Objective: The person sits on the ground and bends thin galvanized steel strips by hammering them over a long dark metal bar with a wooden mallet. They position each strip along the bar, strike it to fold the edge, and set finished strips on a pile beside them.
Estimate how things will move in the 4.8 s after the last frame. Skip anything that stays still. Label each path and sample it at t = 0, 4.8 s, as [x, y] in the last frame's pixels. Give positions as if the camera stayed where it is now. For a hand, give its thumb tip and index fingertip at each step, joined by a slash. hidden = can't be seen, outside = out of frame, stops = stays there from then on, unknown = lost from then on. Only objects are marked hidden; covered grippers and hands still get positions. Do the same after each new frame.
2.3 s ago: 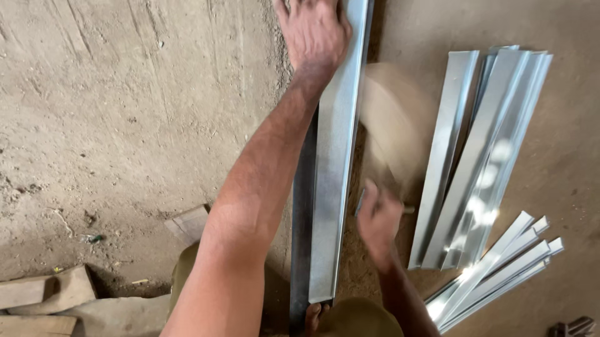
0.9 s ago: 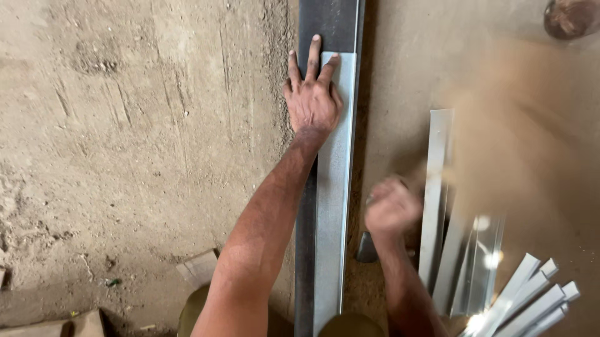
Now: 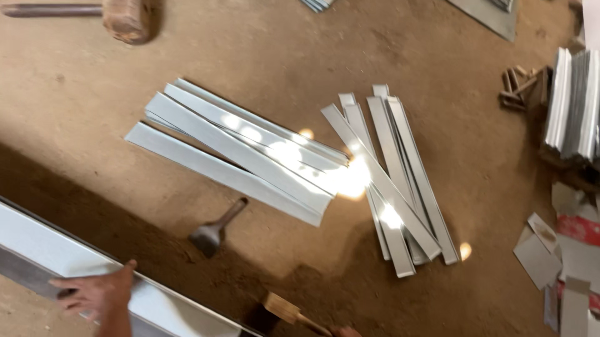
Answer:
wooden mallet: [289, 312] outside
right hand: [315, 333]/[325, 336] outside

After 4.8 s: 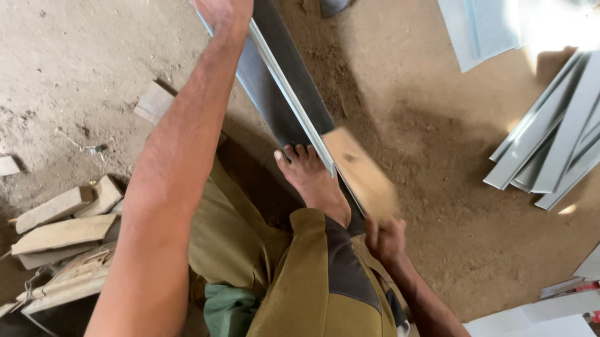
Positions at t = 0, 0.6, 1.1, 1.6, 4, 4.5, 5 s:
wooden mallet: [361, 178] [363, 187] [402, 140] stops
galvanized steel strip: hidden hidden [262, 63] [242, 38] hidden hidden [281, 81]
wide-bladed metal chisel: [335, 7] [335, 7] [335, 7] outside [380, 180] [374, 162] [354, 162]
thin hooked metal rod: hidden hidden [359, 206] [357, 192] hidden hidden hidden
right hand: [371, 210]/[374, 213] [364, 215]/[372, 221] [410, 146]/[427, 132] outside [361, 149]/[366, 166] [374, 152]/[377, 169] [351, 152]/[358, 166]

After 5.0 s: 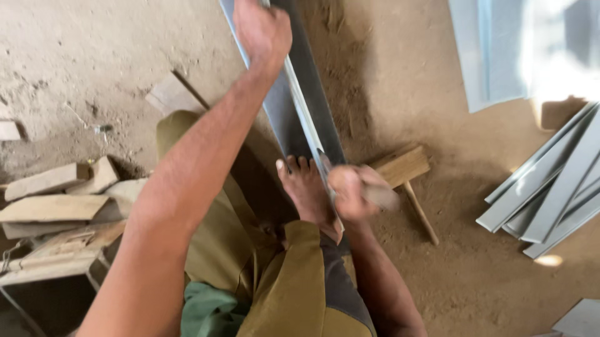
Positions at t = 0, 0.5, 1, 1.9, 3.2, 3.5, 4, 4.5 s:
galvanized steel strip: [296, 98] [305, 119] [300, 107] [294, 90] [298, 108] [295, 102] [289, 102] [294, 113]
wide-bladed metal chisel: [354, 187] [382, 199] [355, 167] [351, 158] [335, 125] [342, 118] [335, 55] [288, 4]
left hand: [267, 9]/outside [279, 46]/[253, 1] [289, 83]/[263, 31] [266, 26]/outside [291, 83]/[263, 33] [288, 85]/[262, 39] [283, 86]/[260, 44] [280, 84]/[257, 44]
right hand: [354, 179]/[358, 193] [378, 183]/[372, 198] [352, 159]/[359, 173] [348, 147]/[350, 169] [352, 120]/[358, 138] [347, 99]/[347, 115] [325, 27]/[330, 46] outside

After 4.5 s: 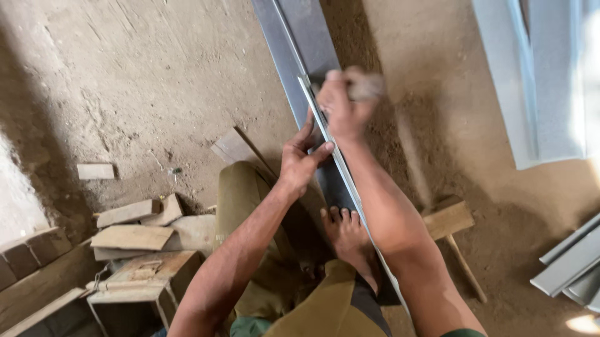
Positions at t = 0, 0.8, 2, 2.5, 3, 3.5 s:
galvanized steel strip: [342, 170] [349, 178] [350, 181] [369, 151] [380, 180] [363, 122]
wide-bladed metal chisel: [345, 92] [375, 60] [393, 43] [391, 32] stops
thin hooked metal rod: [296, 54] [282, 40] [290, 29] outside outside outside
left hand: [331, 146]/[312, 111] [329, 141]/[308, 104] [334, 133]/[313, 96] [364, 111]/[345, 77] [358, 134]/[357, 110] [348, 117]/[360, 88]
right hand: [348, 70]/[358, 89] [383, 22]/[387, 42] [415, 9]/[410, 12] [386, 224]/[396, 204] [352, 148]/[355, 135] [348, 147]/[356, 128]

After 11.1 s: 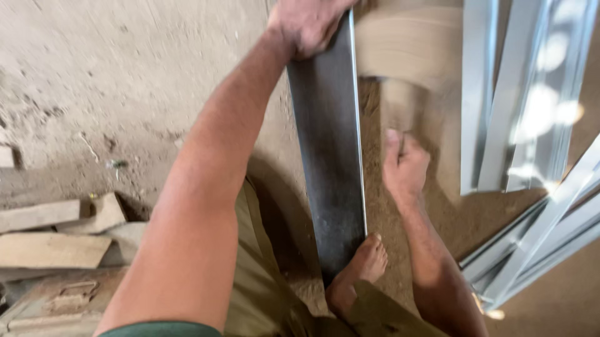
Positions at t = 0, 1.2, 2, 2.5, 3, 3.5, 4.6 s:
wooden mallet: [405, 61] outside [467, 13] [411, 191] [411, 191] [397, 175] outside
galvanized steel strip: hidden [356, 105] [356, 109] [372, 111] [335, 37] [325, 39] outside
right hand: [426, 141]/[411, 156] [437, 65]/[414, 89] [426, 98]/[415, 125] [387, 230]/[389, 228] [345, 179]/[362, 155] [391, 179]/[416, 169] outside

